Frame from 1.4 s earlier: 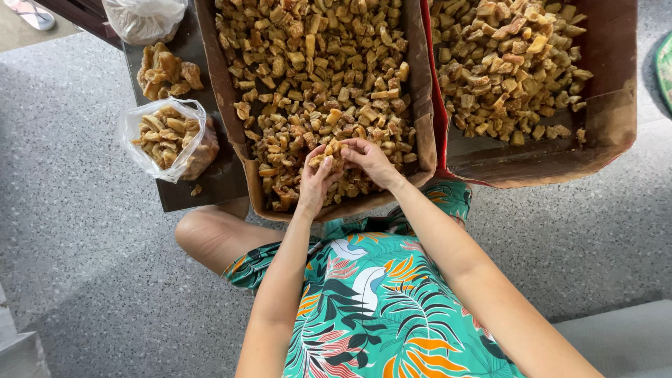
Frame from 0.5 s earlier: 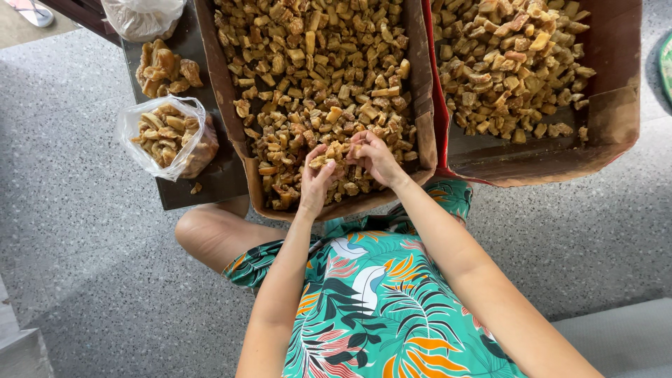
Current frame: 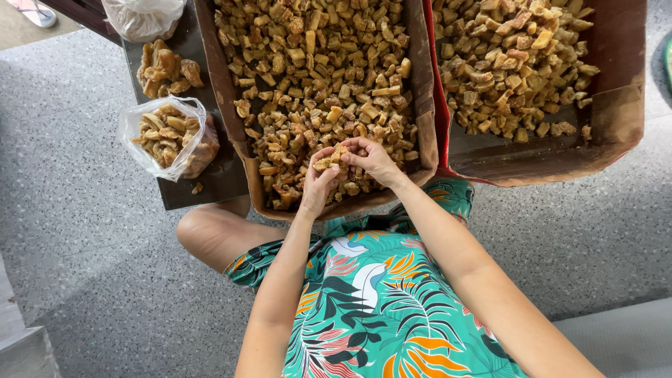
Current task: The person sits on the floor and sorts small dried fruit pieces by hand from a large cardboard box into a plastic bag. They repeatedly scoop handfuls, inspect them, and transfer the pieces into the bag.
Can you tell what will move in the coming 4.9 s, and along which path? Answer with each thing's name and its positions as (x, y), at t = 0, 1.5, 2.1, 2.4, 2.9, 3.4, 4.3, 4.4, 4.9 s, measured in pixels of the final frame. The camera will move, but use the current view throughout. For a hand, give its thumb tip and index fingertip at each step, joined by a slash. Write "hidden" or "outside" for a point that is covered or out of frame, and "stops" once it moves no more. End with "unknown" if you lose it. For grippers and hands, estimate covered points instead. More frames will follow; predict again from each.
handful of dried fruit pieces: (332, 159) (338, 153) (340, 154) (352, 151) (345, 159) (347, 154) (336, 156) stops
left hand: (335, 167)/(330, 149) (343, 158)/(336, 144) (330, 151)/(336, 146) (351, 156)/(356, 149) (347, 153)/(337, 150) (343, 153)/(337, 154) (300, 144)/(317, 142) (317, 153)/(322, 137) (338, 162)/(328, 141)
right hand: (346, 156)/(341, 145) (355, 144)/(344, 141) (361, 147)/(347, 140) (370, 137)/(359, 138) (355, 147)/(343, 142) (371, 128)/(346, 136) (358, 148)/(350, 134) (362, 139)/(352, 131) (349, 143)/(334, 141)

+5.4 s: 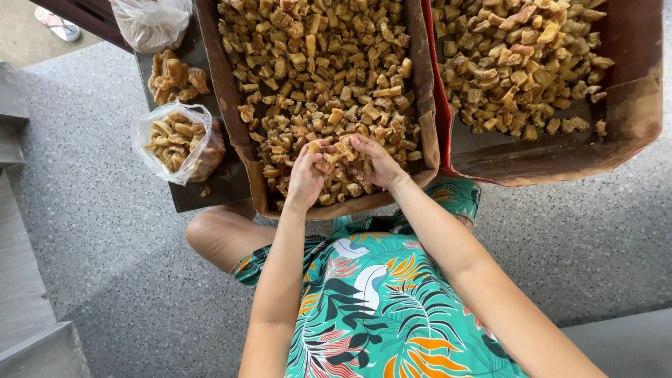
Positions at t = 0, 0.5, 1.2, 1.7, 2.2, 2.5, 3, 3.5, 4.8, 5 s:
handful of dried fruit pieces: (340, 154) (342, 152) (356, 152) (355, 153) (342, 154) (344, 158) (348, 160) (361, 147) hidden hidden
left hand: (318, 156)/(321, 143) (344, 156)/(332, 147) (351, 143)/(346, 125) (325, 128)/(343, 128) (308, 136)/(329, 143) (333, 140)/(334, 149) (341, 149)/(340, 149) (328, 142)/(333, 129) (335, 177)/(320, 152) (335, 178)/(322, 154)
right hand: (355, 139)/(343, 140) (352, 142)/(347, 144) (379, 122)/(350, 130) (378, 121)/(352, 128) (355, 136)/(338, 141) (343, 149)/(335, 150) (346, 146)/(341, 151) (378, 123)/(358, 124) outside (412, 63)/(409, 56)

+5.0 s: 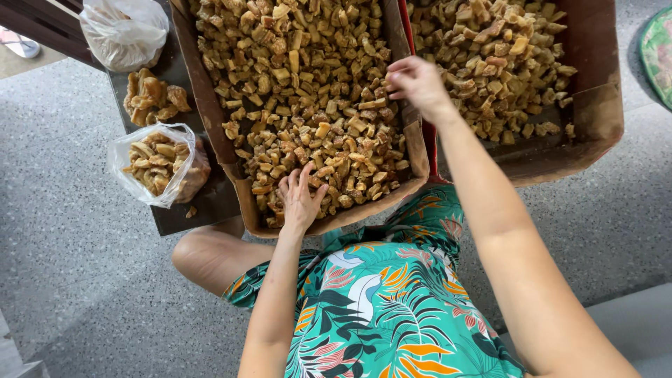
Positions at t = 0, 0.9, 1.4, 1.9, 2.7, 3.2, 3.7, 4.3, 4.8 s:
handful of dried fruit pieces: hidden (336, 149) (344, 165) (342, 169) (339, 167) (343, 160) (344, 164) stops
left hand: (325, 188)/(310, 165) (313, 179)/(304, 163) (330, 166)/(325, 156) (334, 172)/(334, 158) (321, 164)/(328, 163) (329, 164)/(326, 137) (339, 166)/(330, 153) (321, 166)/(324, 152) (313, 148)/(316, 143)
right hand: (394, 73)/(391, 67) (339, 143)/(329, 131) (356, 134)/(327, 139) (354, 136)/(323, 145) (347, 142)/(330, 153) (360, 134)/(335, 134) (350, 142)/(333, 142) (336, 149)/(329, 153) (344, 144)/(330, 145)

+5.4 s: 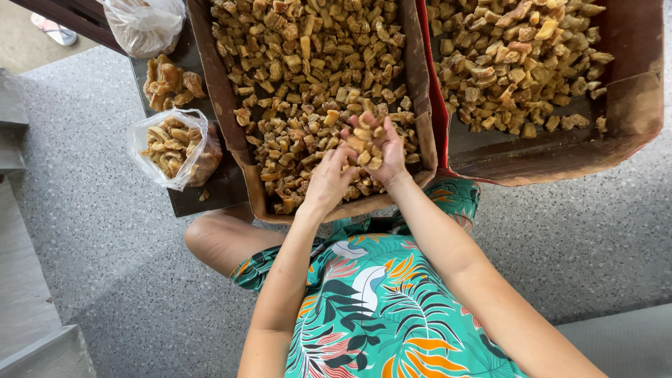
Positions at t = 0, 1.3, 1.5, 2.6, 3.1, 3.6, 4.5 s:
handful of dried fruit pieces: (366, 142) (371, 137) (365, 139) (365, 149) (464, 73) hidden hidden
left hand: (353, 172)/(350, 157) (333, 173)/(334, 151) (333, 161)/(332, 139) (327, 171)/(318, 154) (334, 185)/(329, 159) (335, 185)/(331, 161) (340, 156)/(350, 152)
right hand: (391, 116)/(366, 113) (396, 114)/(373, 104) (388, 115)/(365, 108) (376, 126)/(360, 128) (487, 45)/(471, 53) outside/(503, 7) (366, 194)/(361, 162)

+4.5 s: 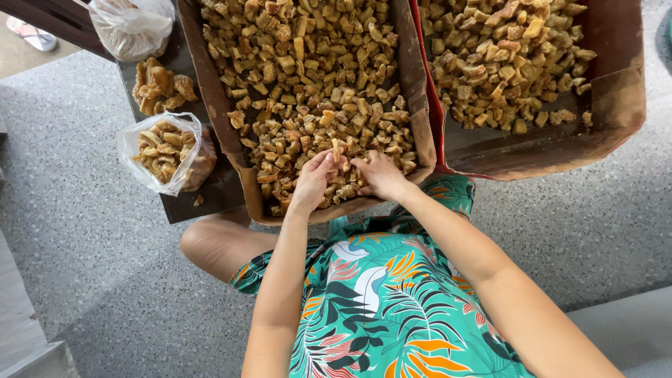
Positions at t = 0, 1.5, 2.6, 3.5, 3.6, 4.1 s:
left hand: (331, 155)/(340, 150) (322, 138)/(314, 117) (340, 162)/(349, 144) (324, 190)/(314, 173) (314, 184)/(307, 167) (340, 157)/(344, 122)
right hand: (358, 192)/(352, 161) (358, 134)/(356, 134) (377, 118)/(342, 119) (386, 118)/(362, 116) (387, 116)/(361, 114) (378, 118)/(342, 122)

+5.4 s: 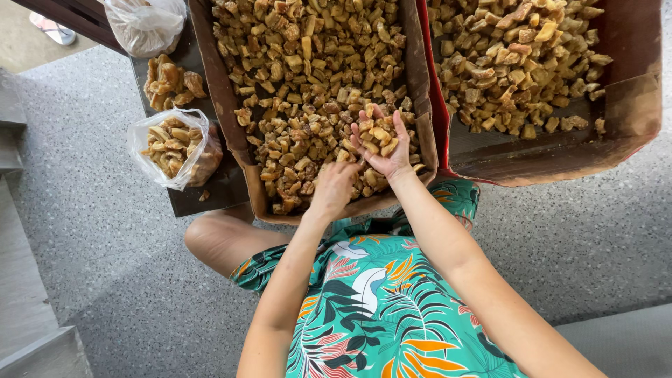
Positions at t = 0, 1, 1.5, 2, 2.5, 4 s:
handful of dried fruit pieces: (377, 134) (365, 142) (373, 136) (377, 133) (495, 73) hidden
left hand: (350, 179)/(358, 167) (337, 139)/(334, 129) (334, 155)/(328, 147) (324, 168)/(326, 164) (332, 153)/(335, 153) (141, 140)/(144, 142)
right hand: (397, 112)/(375, 107) (383, 117)/(354, 116) (389, 114)/(370, 113) (394, 111)/(379, 112) (505, 43)/(503, 42) (364, 143)/(368, 119)

